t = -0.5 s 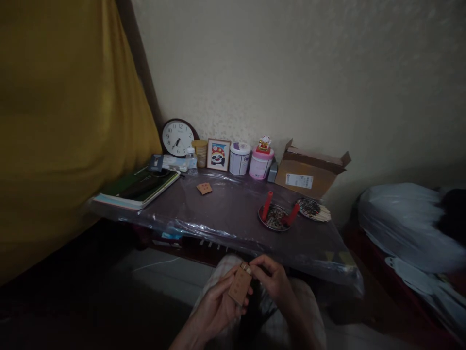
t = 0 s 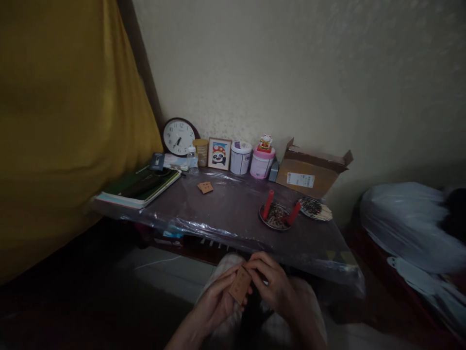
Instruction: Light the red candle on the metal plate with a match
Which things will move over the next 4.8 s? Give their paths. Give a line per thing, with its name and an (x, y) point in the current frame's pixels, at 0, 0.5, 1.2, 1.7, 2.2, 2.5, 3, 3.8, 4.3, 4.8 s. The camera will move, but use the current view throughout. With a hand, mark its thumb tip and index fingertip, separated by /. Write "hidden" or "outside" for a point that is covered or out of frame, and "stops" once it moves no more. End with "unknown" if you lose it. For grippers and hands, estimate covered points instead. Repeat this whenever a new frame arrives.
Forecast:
small brown matchbox: (240, 285) (240, 285) (237, 286) (238, 291) (237, 292) (237, 292) (237, 294) (238, 287) (239, 289) (240, 276)
wooden matchstick: hidden hidden hidden hidden hidden hidden hidden (249, 268) (250, 270) (253, 259)
left hand: (235, 274)/(245, 265) (236, 275)/(246, 269) (231, 275)/(245, 273) (234, 278)/(245, 275) (233, 282)/(244, 278) (233, 282)/(244, 279) (233, 284)/(242, 276) (232, 276)/(244, 270) (234, 278)/(246, 268) (234, 269)/(243, 255)
right hand: (251, 270)/(244, 270) (251, 269)/(243, 271) (253, 268)/(245, 268) (250, 275)/(243, 279) (247, 277)/(245, 285) (247, 278)/(245, 285) (246, 280)/(245, 286) (253, 268)/(250, 265) (255, 269)/(254, 275) (263, 269)/(256, 263)

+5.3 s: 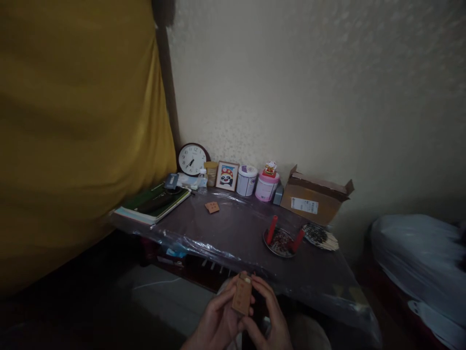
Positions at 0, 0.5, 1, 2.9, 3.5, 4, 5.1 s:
small brown matchbox: (242, 296) (244, 299) (259, 292) (254, 288) (254, 281) (252, 281) (257, 275)
wooden matchstick: hidden hidden hidden hidden (266, 282) (264, 285) (269, 273)
left hand: (236, 288)/(246, 275) (238, 290)/(247, 286) (241, 296)/(242, 286) (250, 294)/(252, 282) (252, 291)/(252, 277) (250, 287)/(250, 277) (252, 274)/(256, 270)
right hand: (247, 313)/(253, 283) (250, 315)/(253, 290) (266, 306)/(268, 285) unknown

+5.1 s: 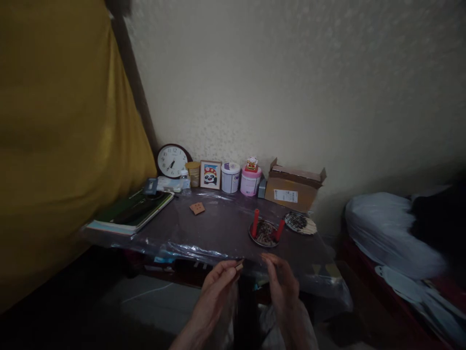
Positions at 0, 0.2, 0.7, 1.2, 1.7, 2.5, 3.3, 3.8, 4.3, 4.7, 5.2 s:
small brown matchbox: (239, 267) (240, 266) (240, 267) (240, 265) (240, 263) (239, 265) (235, 266) (226, 265) (225, 266) (223, 269) (230, 278)
wooden matchstick: (250, 264) (251, 262) (248, 263) (248, 263) (248, 260) hidden hidden hidden (268, 247) (269, 245) (270, 241)
left hand: (234, 267)/(238, 263) (236, 268)/(239, 262) (236, 271)/(238, 264) (235, 269)/(237, 264) (236, 266)/(237, 262) (235, 267)/(237, 263) (229, 267)/(232, 262) (220, 269)/(223, 263) (219, 269)/(222, 264) (218, 271)/(222, 266) (225, 280)/(228, 277)
right hand: (272, 263)/(265, 258) (261, 271)/(255, 268) (256, 277)/(251, 271) (257, 276)/(252, 270) (257, 272)/(250, 269) (260, 273)/(254, 270) unknown

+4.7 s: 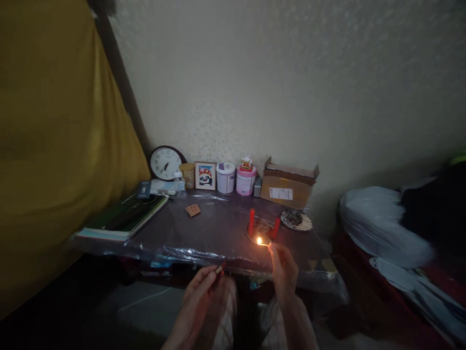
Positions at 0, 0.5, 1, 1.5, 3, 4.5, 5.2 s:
small brown matchbox: (218, 271) (226, 280) (225, 280) (225, 277) (231, 280) (235, 252) (237, 252)
wooden matchstick: (264, 244) (265, 240) (268, 233) (267, 227) (265, 214) (262, 216) (260, 204)
left hand: (214, 273)/(218, 269) (220, 282)/(224, 280) (220, 280)/(223, 278) (221, 278)/(223, 278) (223, 286)/(225, 282) (229, 253)/(232, 250) (230, 253)/(233, 250)
right hand: (272, 247)/(270, 249) (275, 241)/(272, 242) (277, 235)/(276, 237) (275, 232)/(275, 233) (270, 217)/(270, 218) (267, 221)/(268, 221) (265, 206)/(265, 208)

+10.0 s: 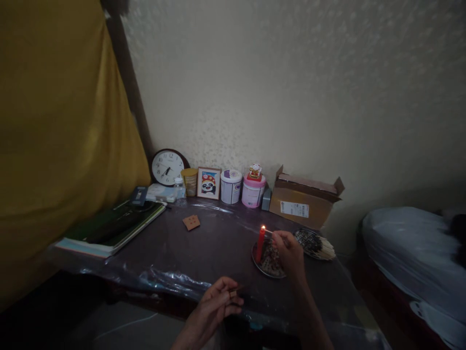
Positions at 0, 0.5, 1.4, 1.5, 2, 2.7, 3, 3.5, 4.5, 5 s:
small brown matchbox: (237, 291) (238, 290) (225, 283) (223, 284) (221, 285) (226, 287) (229, 286) (230, 285) (233, 292) (232, 292)
wooden matchstick: (268, 231) (268, 231) (268, 252) (267, 256) (297, 271) (340, 258) (329, 251) hidden hidden hidden
left hand: (230, 293)/(234, 287) (231, 293)/(234, 287) (215, 285)/(221, 279) (214, 286)/(220, 279) (210, 286)/(217, 278) (215, 287)/(222, 279) (219, 285)/(226, 279) (221, 287)/(228, 280) unknown
right hand: (274, 233)/(273, 235) (275, 233)/(274, 236) (275, 255)/(276, 260) (275, 257)/(276, 263) (308, 272)/(308, 276) (350, 260)/(348, 260) (336, 252)/(333, 253) (344, 250)/(342, 249) (240, 300)/(238, 291) (238, 300)/(237, 290)

